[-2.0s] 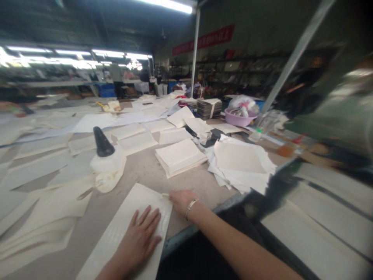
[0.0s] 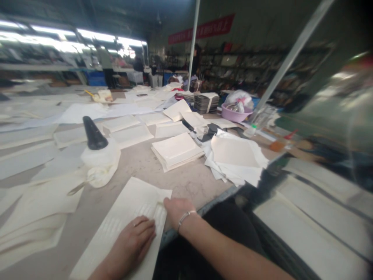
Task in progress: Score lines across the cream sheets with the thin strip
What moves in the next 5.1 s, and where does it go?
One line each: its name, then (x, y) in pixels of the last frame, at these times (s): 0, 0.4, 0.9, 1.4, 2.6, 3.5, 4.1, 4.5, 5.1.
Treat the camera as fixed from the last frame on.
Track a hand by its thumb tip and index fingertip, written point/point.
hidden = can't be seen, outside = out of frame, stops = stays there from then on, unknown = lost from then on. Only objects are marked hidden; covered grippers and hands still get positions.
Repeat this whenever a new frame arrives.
cream paper sheet: (128, 226) (128, 226) (143, 213) (143, 212) (143, 212) (143, 212) (143, 212) (143, 212) (154, 207)
thin pale scoring strip: (161, 204) (156, 228) (170, 190) (163, 209) (163, 207) (167, 190) (163, 208) (166, 236) (182, 203)
left hand: (150, 236)/(157, 231) (135, 277)/(150, 255) (160, 251)/(165, 230) (156, 248)/(164, 235) (153, 248)/(162, 240) (153, 248)/(160, 240) (153, 248)/(162, 238) (153, 249)/(160, 243) (160, 233)/(164, 216)
right hand: (170, 214)/(167, 210) (166, 234)/(164, 232) (175, 192)/(176, 193) (175, 214)/(171, 212) (175, 215)/(172, 212) (175, 194)/(174, 194) (174, 214)/(172, 211) (175, 238)/(176, 236) (186, 204)/(188, 206)

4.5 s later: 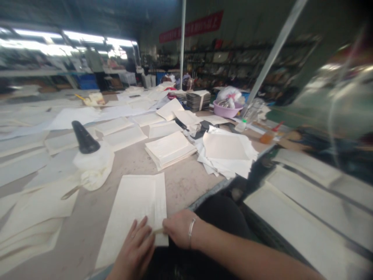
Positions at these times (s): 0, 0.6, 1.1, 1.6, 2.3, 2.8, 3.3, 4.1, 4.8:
cream paper sheet: (136, 212) (148, 205) (147, 203) (147, 203) (148, 207) (139, 214) (128, 224) (126, 219) (126, 219)
thin pale scoring strip: (159, 230) (175, 198) (173, 212) (173, 213) (183, 195) (183, 189) (177, 197) (160, 200) (164, 206)
left hand: (147, 243)/(154, 238) (155, 229)/(158, 212) (154, 235)/(158, 212) (154, 234)/(158, 211) (138, 181)/(136, 173) unknown
right hand: (168, 231)/(169, 230) (179, 200)/(181, 201) (183, 213)/(180, 211) (183, 212)/(180, 211) (186, 197)/(189, 205) (186, 192)/(188, 200) (181, 198)/(182, 203) (168, 199)/(169, 199) (172, 203)/(171, 204)

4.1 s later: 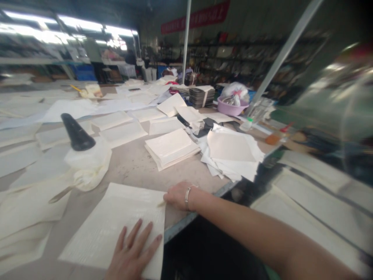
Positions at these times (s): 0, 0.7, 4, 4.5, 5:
cream paper sheet: (122, 224) (122, 224) (122, 224) (132, 216) (131, 215)
thin pale scoring strip: (161, 204) (165, 210) (183, 186) (170, 191) (168, 191)
right hand: (169, 203)/(171, 203) (174, 207)/(173, 208) (187, 192)/(186, 191) (176, 194)/(176, 193) (176, 195)/(174, 193)

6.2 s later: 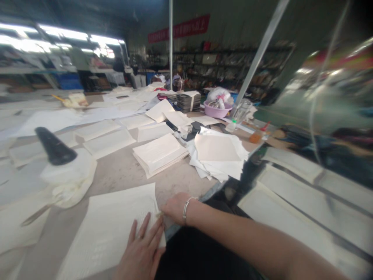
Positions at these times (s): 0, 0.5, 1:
thin pale scoring strip: (159, 214) (162, 219) (157, 203)
left hand: (159, 245)/(167, 225) (155, 248)/(163, 236) (154, 247)/(163, 235)
right hand: (167, 213)/(167, 214) (171, 219)/(170, 218) (166, 205)/(164, 205)

